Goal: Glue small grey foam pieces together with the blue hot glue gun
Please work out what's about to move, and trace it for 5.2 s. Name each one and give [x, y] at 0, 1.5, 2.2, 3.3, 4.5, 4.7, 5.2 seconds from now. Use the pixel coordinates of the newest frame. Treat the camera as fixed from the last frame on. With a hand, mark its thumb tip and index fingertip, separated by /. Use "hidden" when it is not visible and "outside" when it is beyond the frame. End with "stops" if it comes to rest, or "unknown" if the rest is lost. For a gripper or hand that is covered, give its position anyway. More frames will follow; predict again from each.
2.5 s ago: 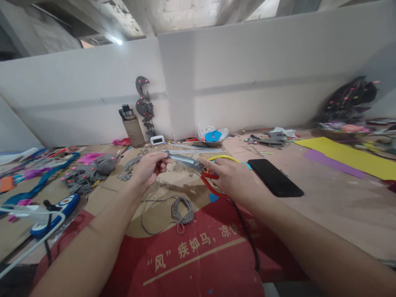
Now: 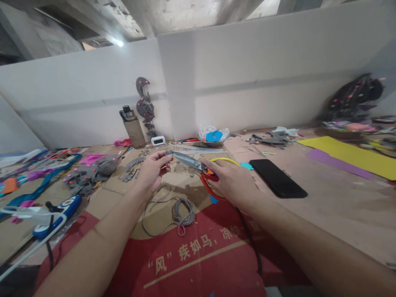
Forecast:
scissors with red and yellow handles: [202, 168] [201, 171] [203, 170] [197, 202] stops
small grey foam piece: [169, 153] [169, 155] [166, 153] [183, 163] [184, 162] [185, 163] [184, 159]
left hand: [175, 156]/[170, 155] [174, 158]/[172, 156] [169, 157]/[166, 157] [185, 164]/[181, 165] [186, 164]/[181, 165] [186, 165]/[182, 166] [183, 161]/[182, 163]
right hand: [208, 175]/[202, 160] [212, 179]/[201, 164] [207, 176]/[199, 163] [191, 166]/[191, 164] [190, 166]/[188, 166] [190, 167]/[189, 166] [195, 159]/[192, 162]

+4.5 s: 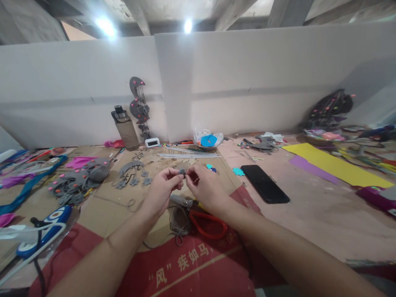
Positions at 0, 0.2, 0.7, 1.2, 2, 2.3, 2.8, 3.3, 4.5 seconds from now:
small grey foam piece: [183, 172] [183, 173] [183, 170] [188, 178] [141, 156] [127, 165] [134, 175] [132, 174] [147, 164]
left hand: [185, 175]/[181, 176] [185, 176]/[181, 176] [183, 172]/[181, 173] [188, 177]/[188, 180] [139, 154]/[139, 151] [127, 165]/[125, 164] [136, 173]/[132, 173] [134, 173]/[131, 173] [147, 172]/[149, 165]
right hand: [189, 177]/[187, 176] [189, 177]/[188, 177] [194, 171]/[191, 172] [190, 175]/[191, 175] [162, 185]/[159, 183] [132, 190]/[132, 181] [137, 192]/[136, 189] [140, 195]/[140, 191] [148, 164]/[149, 169]

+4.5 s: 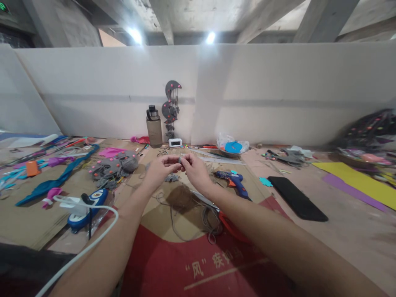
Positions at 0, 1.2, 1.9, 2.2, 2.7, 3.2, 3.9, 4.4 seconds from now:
scissors with red and yellow handles: [218, 211] [218, 211] [218, 211] [218, 211] [218, 211] [216, 206] [216, 184] [218, 185]
small grey foam piece: [181, 158] [174, 162] [173, 163] [165, 161] [170, 160] [191, 156] [188, 158] [194, 161]
left hand: [182, 165]/[182, 160] [177, 163]/[173, 165] [175, 163]/[171, 164] [165, 161]/[163, 160] [172, 161]/[168, 161] [193, 157]/[188, 158] [190, 159]/[184, 160] [196, 162]/[193, 161]
right hand: [182, 158]/[181, 163] [178, 162]/[179, 164] [183, 165]/[181, 167] [178, 172]/[174, 173] [208, 173]/[204, 178] [237, 219]/[228, 210] [223, 192]/[217, 176] [224, 192]/[219, 177]

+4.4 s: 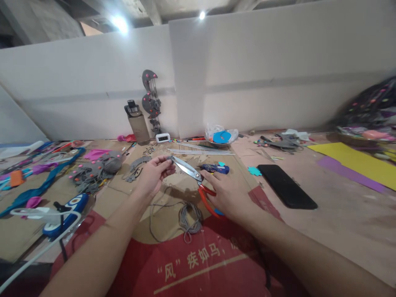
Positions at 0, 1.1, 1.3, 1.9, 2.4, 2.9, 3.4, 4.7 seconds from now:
scissors with red and yellow handles: [200, 181] [201, 182] [200, 182] [200, 183] [203, 182] [194, 206] stops
small grey foam piece: [171, 159] [172, 161] [173, 162] [173, 162] [169, 160] [157, 158] [164, 151] [190, 162]
left hand: [172, 160]/[170, 159] [175, 163]/[173, 161] [175, 163]/[173, 161] [176, 163]/[173, 162] [170, 161]/[168, 160] [157, 158]/[157, 153] [166, 156]/[165, 142] [179, 170]/[179, 171]
right hand: [205, 188]/[199, 173] [205, 188]/[200, 173] [205, 190]/[200, 173] [206, 190]/[200, 174] [206, 189]/[199, 174] [203, 214]/[193, 204] [195, 191]/[189, 187] [190, 166]/[194, 166]

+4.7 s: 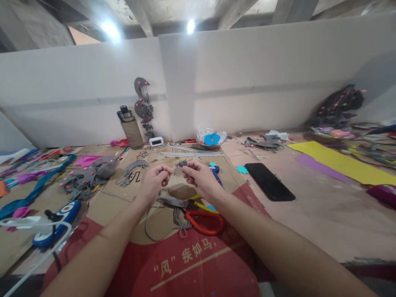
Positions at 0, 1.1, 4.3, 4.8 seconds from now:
small grey foam piece: [183, 164] [178, 171] [141, 179] [141, 180]
left hand: [172, 172]/[172, 173] [172, 175]/[175, 173] [141, 179]/[134, 181] [141, 179]/[137, 181]
right hand: [182, 167]/[186, 167] [181, 170]/[182, 168] [145, 186]/[142, 184] [147, 187]/[145, 187]

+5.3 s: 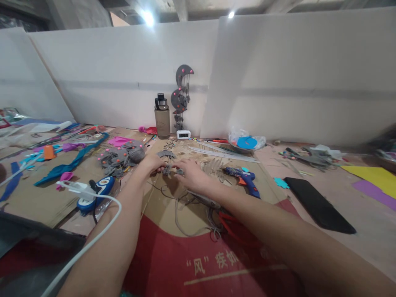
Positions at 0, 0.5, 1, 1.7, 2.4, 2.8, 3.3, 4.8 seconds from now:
blue hot glue gun: [244, 177] [245, 175] [249, 158] [196, 154] [193, 157] stops
right hand: [175, 175]/[171, 169] [248, 179]/[253, 182] [248, 170]/[247, 171] [196, 165]/[196, 160] [191, 166]/[191, 164] stops

